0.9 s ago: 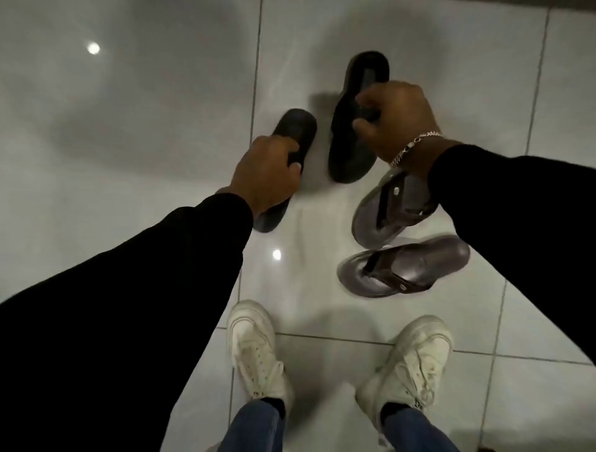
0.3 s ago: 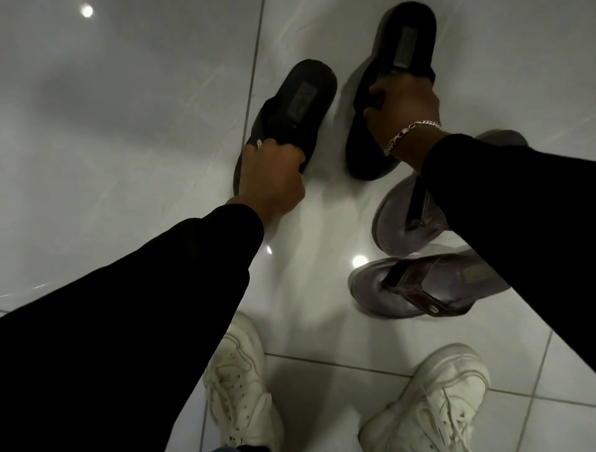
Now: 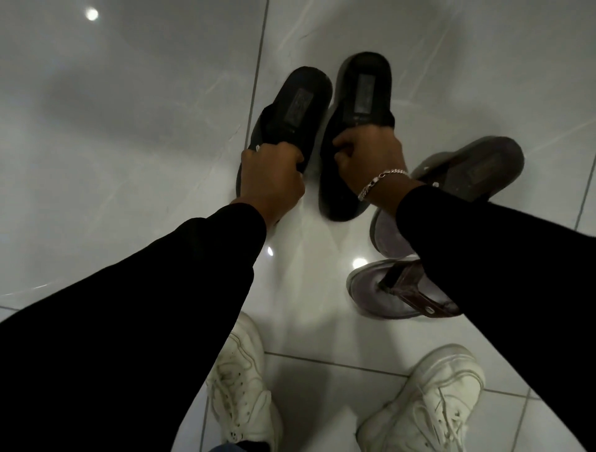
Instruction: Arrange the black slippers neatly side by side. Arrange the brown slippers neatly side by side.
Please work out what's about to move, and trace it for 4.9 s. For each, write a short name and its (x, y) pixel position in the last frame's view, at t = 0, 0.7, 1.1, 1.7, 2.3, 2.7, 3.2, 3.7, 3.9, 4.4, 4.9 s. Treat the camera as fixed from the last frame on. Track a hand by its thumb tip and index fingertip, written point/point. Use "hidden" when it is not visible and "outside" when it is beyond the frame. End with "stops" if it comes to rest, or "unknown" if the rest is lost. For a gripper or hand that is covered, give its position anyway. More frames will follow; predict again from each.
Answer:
black slipper: (283, 141) (268, 148) (202, 150) (191, 155) stops
black slipper: (356, 136) (329, 170) (264, 161) (259, 163) stops
brown slipper: (447, 188) (447, 188) (447, 188) (447, 188) (475, 206) (513, 213) (510, 209) (520, 229) (522, 235) (550, 216) (584, 222)
brown slipper: (421, 290) (421, 290) (421, 290) (421, 290) (454, 284) (533, 257) (548, 255) (580, 259) (584, 261) outside outside
left hand: (300, 167)/(302, 159) (303, 156)/(292, 150) (228, 160)/(217, 155) (335, 203)/(343, 172) (427, 221)/(445, 185) (459, 237)/(478, 198) (411, 215)/(404, 164) (413, 217)/(405, 163) (414, 216)/(405, 163) (412, 215)/(406, 166) (438, 214)/(429, 167)
right hand: (343, 151)/(335, 146) (352, 177)/(347, 158) (322, 197)/(320, 172) (402, 241)/(410, 227) (428, 286)/(428, 281) (514, 279)/(502, 269) (523, 216)/(531, 220) (528, 233)/(543, 237) (536, 241)/(554, 240) (569, 222)/(589, 218) outside

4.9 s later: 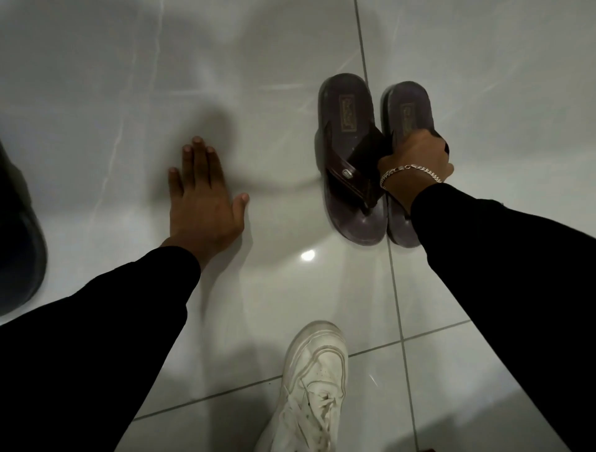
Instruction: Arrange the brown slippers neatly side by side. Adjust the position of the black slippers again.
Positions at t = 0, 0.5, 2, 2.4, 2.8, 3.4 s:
black slipper: (15, 233) (15, 233) (15, 233) outside outside outside
brown slipper: (352, 159) (377, 151) (387, 149) hidden hidden hidden
brown slipper: (413, 164) (434, 157) (420, 163) hidden hidden hidden
left hand: (241, 196)/(206, 150) (291, 184)/(271, 136) (146, 208)/(138, 158) outside outside outside
right hand: (383, 157)/(406, 144) (405, 148)/(436, 133) (229, 217)/(236, 179) (69, 233)/(63, 186) (66, 236)/(47, 190) (75, 242)/(50, 189)

